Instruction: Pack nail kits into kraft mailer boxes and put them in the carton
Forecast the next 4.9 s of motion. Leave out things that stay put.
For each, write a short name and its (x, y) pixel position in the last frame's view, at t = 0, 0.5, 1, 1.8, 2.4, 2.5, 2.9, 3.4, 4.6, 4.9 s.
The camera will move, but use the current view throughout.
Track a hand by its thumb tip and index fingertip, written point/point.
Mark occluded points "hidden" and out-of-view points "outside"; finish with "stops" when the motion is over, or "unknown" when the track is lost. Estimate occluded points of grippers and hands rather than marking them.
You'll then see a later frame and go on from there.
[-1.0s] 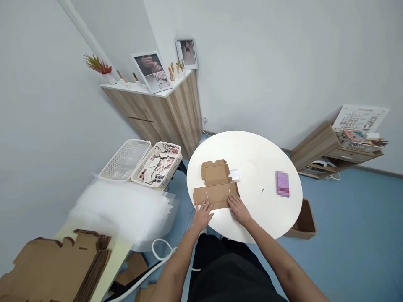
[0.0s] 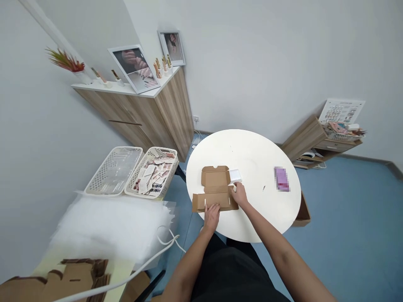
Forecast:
kraft mailer box: (216, 190) (216, 193) (215, 193) (217, 196) (221, 195) stops
left hand: (218, 210)/(222, 207) (218, 210)/(222, 211) (222, 209)/(218, 189) (222, 214)/(219, 192) (224, 213)/(223, 192) (224, 213)/(223, 192) unknown
right hand: (232, 189)/(232, 186) (228, 184)/(228, 185) (227, 186)/(226, 187) (234, 194)/(231, 188) (242, 192)/(239, 189) (246, 194)/(242, 193) (236, 197)/(235, 201) (237, 203)/(238, 203) (230, 214)/(225, 195) (229, 215)/(224, 194)

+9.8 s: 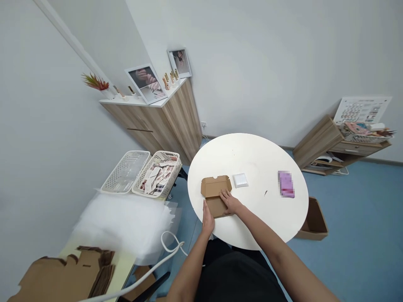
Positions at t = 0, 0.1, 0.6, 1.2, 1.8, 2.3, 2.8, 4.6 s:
white foam-wrapped nail kit: (240, 180) (240, 180) (240, 180) (239, 177) (224, 203) (225, 203) (225, 203) hidden
left hand: (211, 213)/(205, 199) (213, 212)/(205, 197) (217, 214)/(212, 193) (216, 214)/(213, 191) (222, 214)/(220, 192) (209, 185)/(206, 184) (214, 191)/(212, 183) (212, 195)/(210, 199)
right hand: (224, 216)/(218, 193) (224, 214)/(218, 192) (227, 191)/(227, 181) (241, 176)/(242, 177) (229, 200)/(230, 196) (233, 179)/(233, 181) (236, 188)/(234, 187) (236, 197)/(233, 195)

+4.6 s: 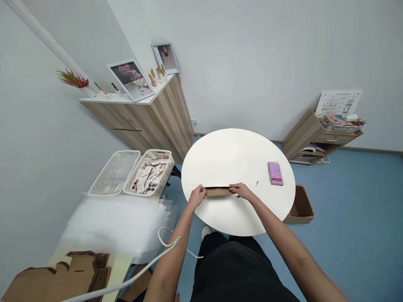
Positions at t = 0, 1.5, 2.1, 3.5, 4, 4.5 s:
kraft mailer box: (218, 192) (217, 189) (303, 220) (280, 188) (278, 191) (299, 192)
left hand: (207, 189)/(205, 193) (205, 196)/(209, 182) (286, 217)/(291, 210) (287, 202)/(284, 196) (287, 203)/(284, 198) (317, 197)/(316, 193)
right hand: (230, 189)/(227, 187) (229, 198)/(226, 187) (321, 236)/(323, 222) (283, 191)/(280, 187) (279, 191)/(278, 188) (302, 199)/(297, 199)

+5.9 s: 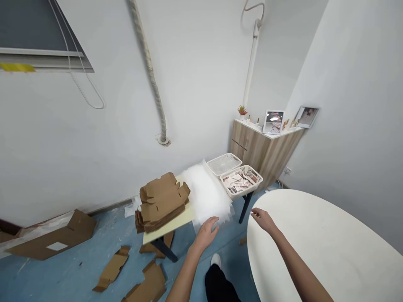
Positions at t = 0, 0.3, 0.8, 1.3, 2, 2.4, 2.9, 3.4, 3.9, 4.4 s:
clear plastic hinged case: hidden hidden (217, 171) (218, 165) (310, 210) (321, 222) (309, 221) (304, 233) (293, 247) (292, 248)
left hand: (218, 227)/(220, 219) (211, 191)/(212, 187) (214, 180)/(215, 173) (212, 161)/(214, 163) (313, 209)/(306, 202) (321, 216)/(324, 223) (317, 223)/(310, 217) (294, 214)/(301, 227) (276, 222)/(276, 227) (239, 189)/(241, 186)
right hand: (253, 214)/(250, 212) (231, 177)/(230, 177) (215, 168)/(215, 167) (222, 163)/(221, 161) (316, 220)/(317, 213) (327, 228)/(325, 218) (320, 230)/(316, 218) (332, 245)/(317, 243) (314, 256)/(305, 261) (282, 209)/(284, 208)

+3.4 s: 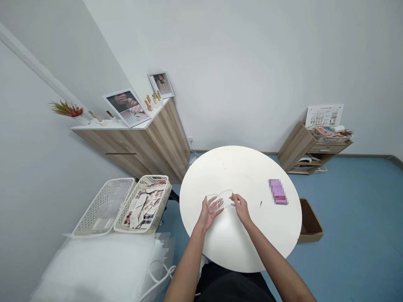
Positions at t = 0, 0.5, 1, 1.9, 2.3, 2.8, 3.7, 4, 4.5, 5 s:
clear plastic hinged case: (220, 200) (224, 209) (224, 210) (224, 210) (224, 210) (224, 210) (224, 209) (221, 211) (221, 215) (220, 215)
press-on nail card: hidden hidden hidden (156, 194) (166, 194) (217, 211) (218, 211) (221, 213) stops
left hand: (207, 196)/(217, 196) (204, 208)/(208, 208) (150, 228)/(150, 220) (148, 228)/(144, 220) (147, 226)/(142, 220) (212, 224)/(209, 208) (215, 218)/(215, 205) (222, 221)/(216, 207) (216, 233)/(220, 218) (221, 239)/(214, 213)
right hand: (234, 194)/(229, 198) (234, 202)/(233, 208) (200, 195)/(202, 189) (156, 199)/(157, 199) (172, 195)/(171, 195) (220, 214)/(215, 212) (235, 207)/(235, 203) (225, 204)/(222, 203) (226, 229)/(219, 218) (225, 224)/(221, 209)

